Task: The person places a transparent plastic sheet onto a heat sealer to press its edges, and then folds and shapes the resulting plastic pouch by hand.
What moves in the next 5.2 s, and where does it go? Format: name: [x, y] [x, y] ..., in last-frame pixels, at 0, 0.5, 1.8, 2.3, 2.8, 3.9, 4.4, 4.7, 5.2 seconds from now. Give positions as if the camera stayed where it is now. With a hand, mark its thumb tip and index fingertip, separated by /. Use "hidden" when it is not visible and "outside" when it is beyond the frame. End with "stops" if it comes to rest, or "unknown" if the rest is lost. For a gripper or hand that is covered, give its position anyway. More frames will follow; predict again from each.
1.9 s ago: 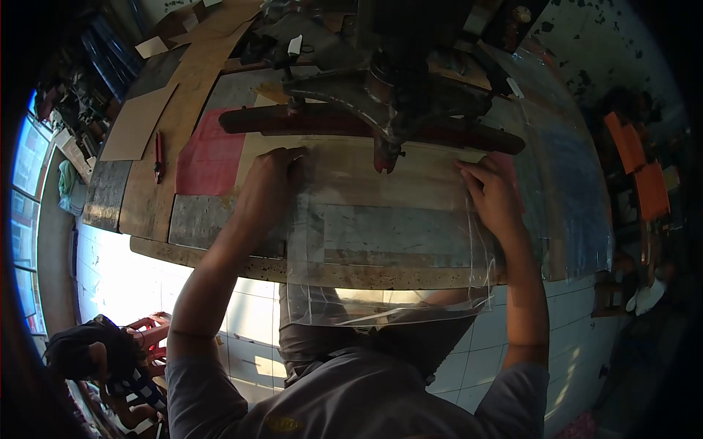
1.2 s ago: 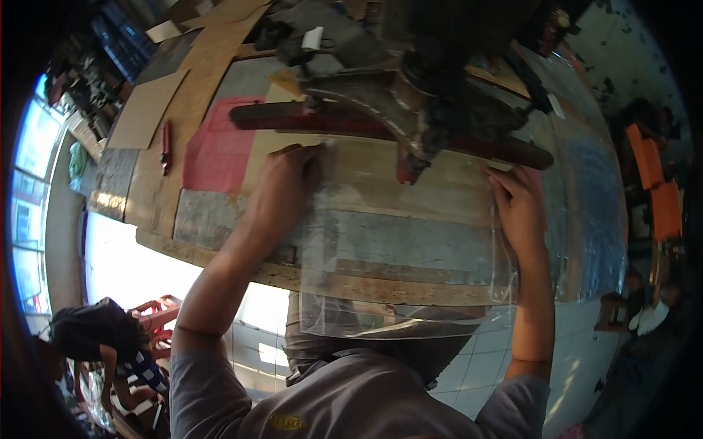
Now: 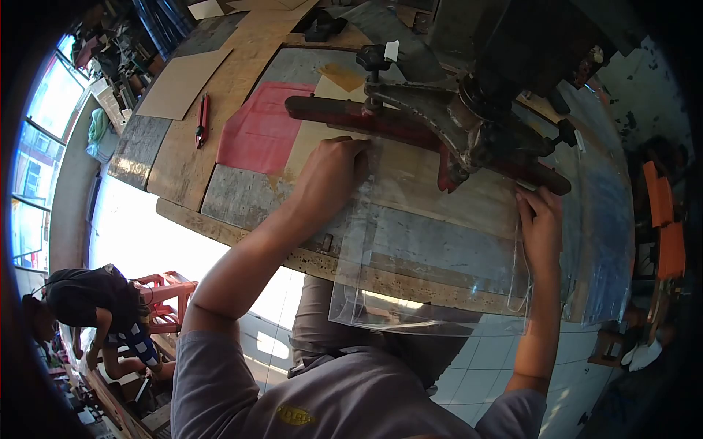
transparent plastic pouch: [435, 244] [440, 234] [443, 226] [442, 241] stops
right hand: [521, 198]/[519, 188] [523, 199]/[522, 188] [527, 203]/[528, 192] [554, 275]/[559, 262] [557, 276]/[561, 264] stops

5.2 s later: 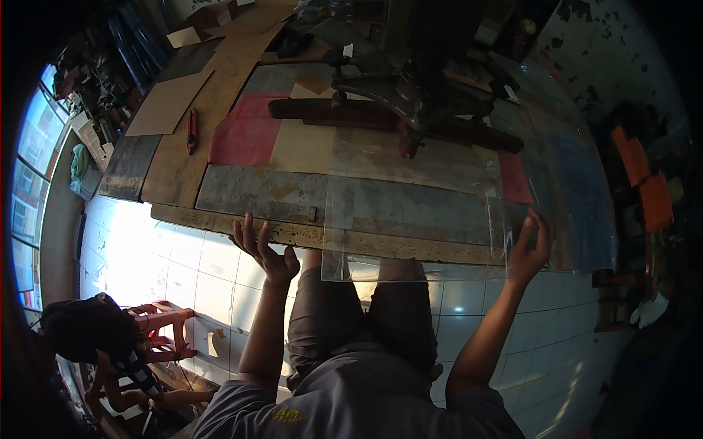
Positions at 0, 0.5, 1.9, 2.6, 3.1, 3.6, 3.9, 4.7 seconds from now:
transparent plastic pouch: [415, 204] [415, 204] [415, 204] [415, 204] [416, 194] [430, 239] [422, 226] [396, 221]
left hand: [289, 246]/[264, 221] [289, 246]/[265, 223] [291, 243]/[267, 223] [290, 244]/[267, 223] [289, 242]/[265, 224] [328, 218]/[315, 180] [331, 193]/[315, 154] [321, 197]/[303, 157]

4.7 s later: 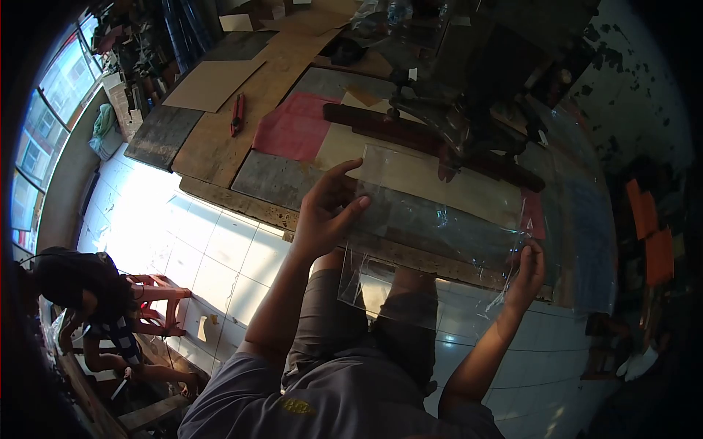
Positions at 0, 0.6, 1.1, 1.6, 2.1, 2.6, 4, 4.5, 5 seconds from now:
transparent plastic pouch: [434, 234] [435, 237] [436, 242] [297, 266] hidden hidden hidden hidden hidden
transparent plastic sheet: hidden hidden hidden hidden hidden hidden [590, 249] [581, 261] [561, 277]
left hand: [367, 202]/[356, 162] [370, 203]/[367, 184] [367, 197]/[364, 180] [188, 247]/[190, 225] unknown
right hand: [528, 247]/[524, 241] [527, 246]/[523, 238] [520, 246]/[517, 240] [522, 249]/[517, 243] [516, 249]/[511, 242] [512, 249]/[509, 242] [621, 255]/[614, 252] [554, 288]/[566, 263] [550, 318]/[560, 302]

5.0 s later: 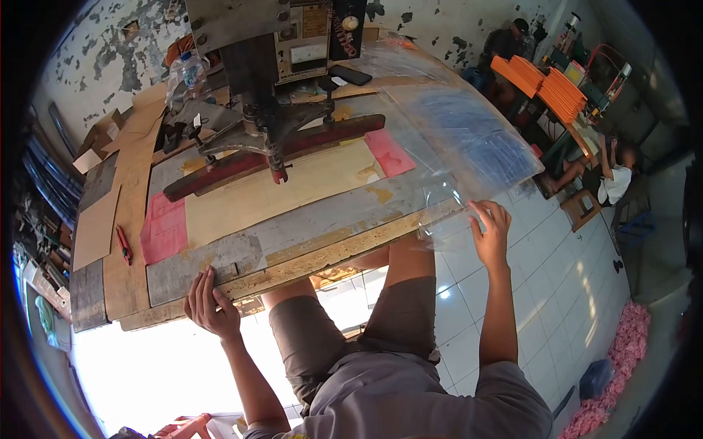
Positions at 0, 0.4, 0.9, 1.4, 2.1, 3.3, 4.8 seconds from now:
transparent plastic sheet: [456, 181] [423, 209] [411, 213] [443, 218] [388, 227] [392, 323] [364, 314]
left hand: [211, 286]/[209, 271] [336, 288]/[328, 259] [404, 274]/[414, 246] [377, 260]/[371, 226] [292, 260]/[307, 246] [357, 329]/[354, 321] [259, 321]/[291, 324]
right hand: [475, 220]/[472, 201] [463, 226]/[462, 221] [440, 252]/[445, 250] [547, 214]/[548, 205] [443, 256]/[445, 237] [436, 317]/[425, 302] [450, 297]/[451, 306]

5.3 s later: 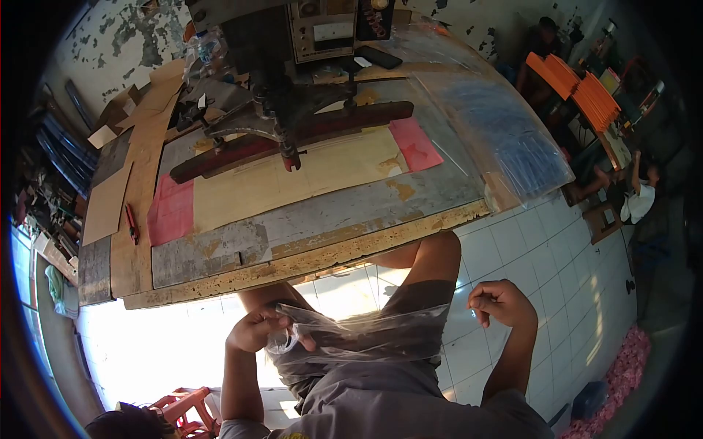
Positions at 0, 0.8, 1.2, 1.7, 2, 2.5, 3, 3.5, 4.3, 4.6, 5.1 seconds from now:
transparent plastic sheet: [368, 329] [374, 324] [358, 332] [352, 329] [347, 327] [344, 319] [351, 319] [392, 328] [358, 345] [358, 345] [367, 336]
left hand: [283, 322]/[298, 331] [328, 293]/[335, 311] [308, 290]/[324, 305] [327, 283]/[349, 285] [332, 299]/[352, 288] [348, 297]/[367, 263] [335, 292]/[350, 291] [363, 309]/[362, 303] [376, 325]/[377, 303] [374, 324]/[378, 301] [341, 328]/[334, 321]
right hand: [472, 302]/[472, 310] [390, 340]/[390, 324] [414, 327]/[408, 321] [361, 412]/[353, 399] [358, 393]/[338, 380] [311, 409]/[287, 391] [402, 303]/[402, 287] [449, 290]/[436, 290] [389, 305]/[381, 299] [387, 302]/[384, 294] [408, 282]/[409, 279]

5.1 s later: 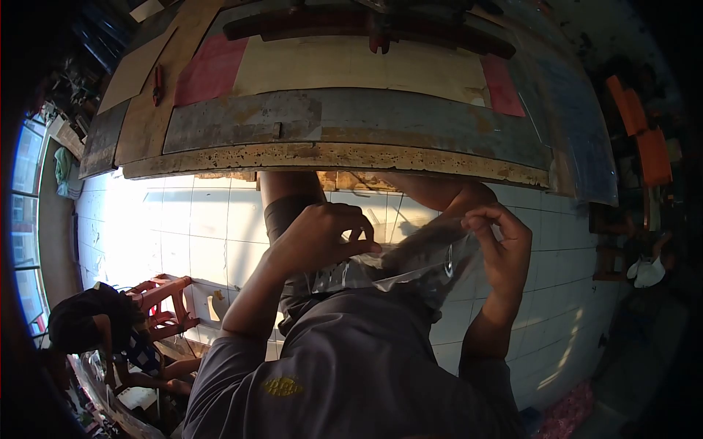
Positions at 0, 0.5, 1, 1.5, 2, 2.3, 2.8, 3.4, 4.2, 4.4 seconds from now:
transparent plastic sheet: [401, 263] [402, 253] [400, 171] [397, 160] [408, 159] [465, 204] [578, 250] [589, 266] [582, 274] [578, 257]
left hand: [373, 246]/[366, 235] [343, 236]/[345, 217] [300, 102]/[299, 75] [305, 107]/[302, 85] [298, 106]/[293, 79] [333, 142]/[310, 95] [445, 294]/[472, 248] [489, 308]/[494, 267] [450, 298]/[458, 265] [474, 275]/[483, 254]
right hand: [470, 218]/[469, 215] [493, 205]/[488, 204] [505, 107]/[503, 113] [493, 111]/[488, 115] [510, 126]/[504, 129] [594, 208]/[586, 208] [626, 335]/[637, 312] [624, 356]/[634, 330] [618, 349]/[631, 336] [622, 339]/[631, 327]

